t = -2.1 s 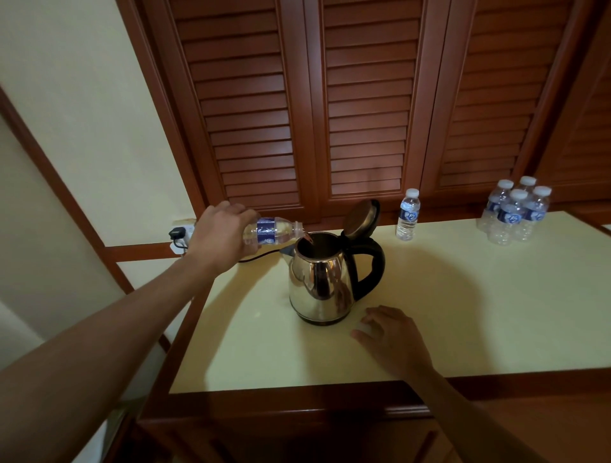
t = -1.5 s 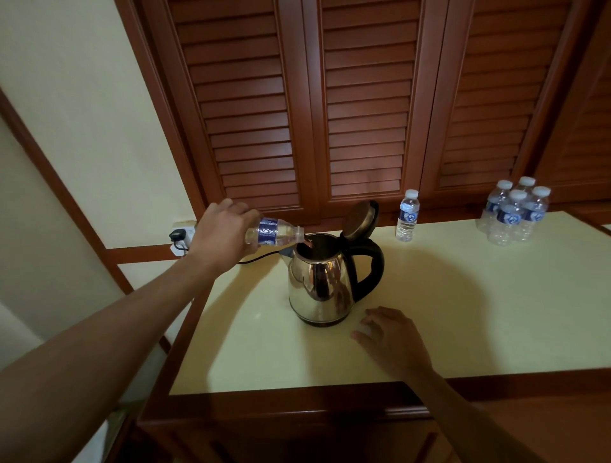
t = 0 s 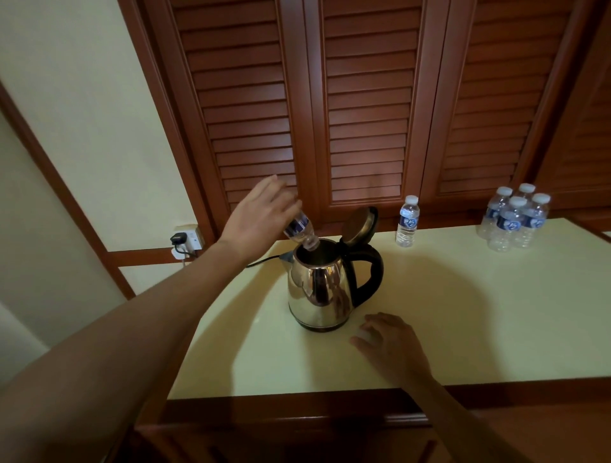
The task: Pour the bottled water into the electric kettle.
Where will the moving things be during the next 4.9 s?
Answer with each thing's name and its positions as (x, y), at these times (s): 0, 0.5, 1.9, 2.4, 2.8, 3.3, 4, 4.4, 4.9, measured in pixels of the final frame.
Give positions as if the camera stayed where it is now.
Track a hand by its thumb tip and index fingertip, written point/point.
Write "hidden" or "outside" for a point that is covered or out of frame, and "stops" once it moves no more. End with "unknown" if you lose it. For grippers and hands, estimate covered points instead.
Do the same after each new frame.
clear water bottle with blue label: (295, 224) (273, 280) (298, 327) (316, 340) (417, 306) (542, 255) (546, 230) stops
white bottle cap: (367, 335) (363, 335) hidden hidden (420, 273) (553, 232) (558, 207) stops
left hand: (277, 216)/(293, 197) (284, 294)/(269, 271) (306, 348)/(296, 330) (330, 357)/(319, 347) (437, 339)/(417, 320) (477, 300)/(444, 271) (470, 279)/(439, 256) stops
right hand: (354, 340)/(363, 333) (354, 339)/(362, 336) (284, 305)/(294, 298) (301, 292)/(335, 306) (410, 312)/(428, 285) (535, 260)/(555, 246) (543, 239)/(561, 225) (529, 245)/(551, 234) (530, 243)/(549, 239)

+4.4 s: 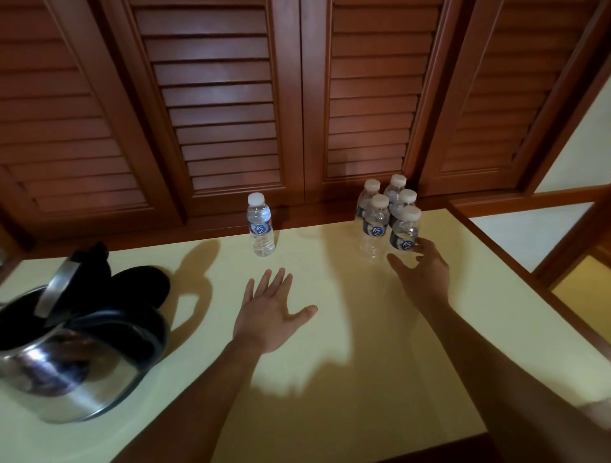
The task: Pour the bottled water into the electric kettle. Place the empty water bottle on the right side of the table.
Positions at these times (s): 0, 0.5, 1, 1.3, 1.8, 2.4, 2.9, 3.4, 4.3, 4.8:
clear water bottle with blue label: (260, 225) (260, 225) (260, 225) (260, 225) (267, 233) (229, 320) outside outside outside outside
white bottle cap: (256, 199) (256, 199) (256, 199) (256, 199) (264, 208) (214, 287) (53, 343) outside (92, 431) (104, 439)
left hand: (313, 306)/(289, 272) (313, 306)/(289, 272) (274, 293)/(249, 267) (276, 291)/(248, 264) (276, 288)/(245, 265) (239, 348)/(225, 323) outside outside outside outside
right hand: (389, 256)/(414, 240) (392, 252)/(414, 245) (329, 276)/(339, 261) (263, 239)/(281, 221) (255, 233)/(269, 223) (198, 339)/(219, 304) outside outside (95, 440)/(98, 414) (94, 454)/(117, 428)

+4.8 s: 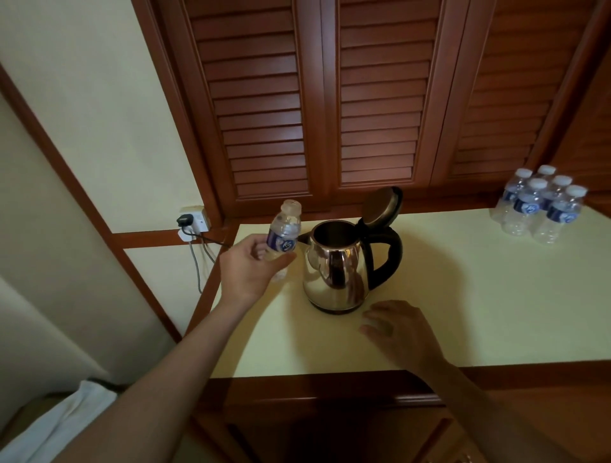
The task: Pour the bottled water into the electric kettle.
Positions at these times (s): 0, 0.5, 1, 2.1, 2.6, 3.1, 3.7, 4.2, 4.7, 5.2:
clear water bottle with blue label: (282, 239) (280, 222) (285, 223) (285, 221) (290, 214) (301, 203) (309, 206) (296, 276) (310, 309) (311, 310)
white bottle cap: (377, 316) (380, 324) (380, 325) (381, 325) (381, 325) (381, 325) (381, 325) (353, 302) (317, 273) (305, 284)
left hand: (294, 255)/(278, 241) (281, 241)/(271, 218) (276, 237)/(274, 210) (271, 232)/(273, 207) (272, 226)/(275, 204) (282, 201)/(294, 178) (291, 198)/(301, 182) (311, 295)/(292, 277) (321, 329)/(306, 310) (319, 332)/(306, 312)
right hand: (365, 328)/(367, 320) (370, 326)/(369, 318) (369, 323)/(366, 314) (370, 323)/(366, 313) (370, 324)/(366, 313) (370, 323)/(366, 312) (371, 324)/(368, 312) (369, 320)/(375, 313) (308, 278)/(315, 266) (304, 294)/(287, 283)

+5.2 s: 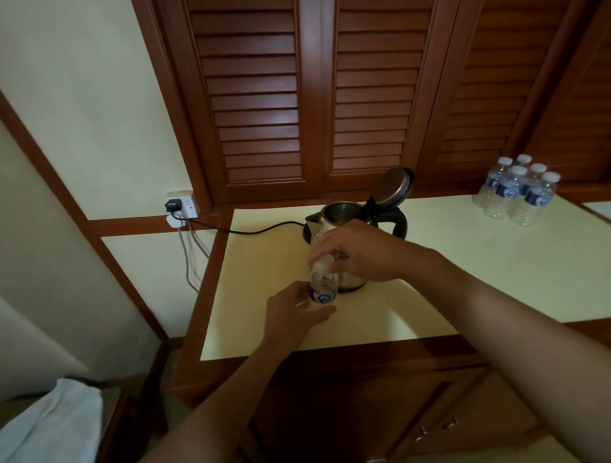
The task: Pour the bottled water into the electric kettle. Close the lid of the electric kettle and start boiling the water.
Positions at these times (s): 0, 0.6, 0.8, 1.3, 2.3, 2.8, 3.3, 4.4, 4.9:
clear water bottle with blue label: (323, 288) (337, 293) (374, 291) (493, 242) (516, 200) stops
white bottle cap: (325, 260) (419, 237) (447, 230) (514, 214) (530, 178) stops
left hand: (334, 308)/(318, 290) (347, 312)/(330, 297) (389, 309)/(366, 297) (513, 272)/(475, 244) (492, 251)/(460, 228) (466, 262)/(458, 249) (352, 269)/(307, 242) (351, 268)/(324, 225) (341, 259)/(329, 231)
right hand: (324, 269)/(306, 260) (326, 251)/(342, 249) (359, 255)/(394, 259) (498, 234)/(514, 223) (519, 196)/(542, 188) (486, 195)/(485, 191) (416, 184)/(400, 178) (334, 211)/(339, 196) (394, 208)/(390, 222)

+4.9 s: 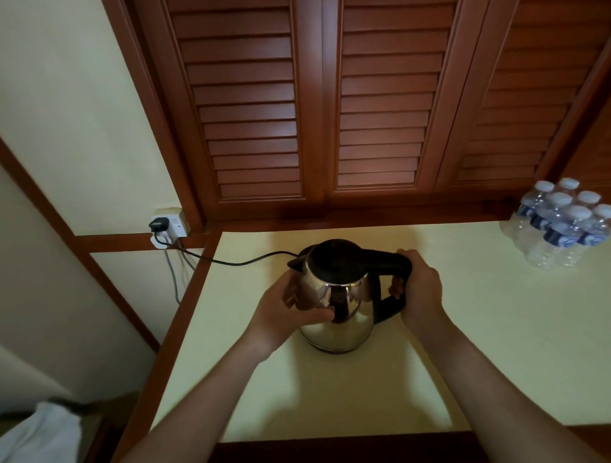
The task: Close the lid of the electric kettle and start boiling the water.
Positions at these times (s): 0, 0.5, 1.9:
steel electric kettle with black handle: (336, 301) (327, 260) (327, 243)
left hand: (329, 319)/(316, 279) (317, 266)/(306, 236) (323, 243)/(312, 222)
right hand: (399, 253)/(392, 274) (384, 211)/(387, 224) (374, 190)/(370, 207)

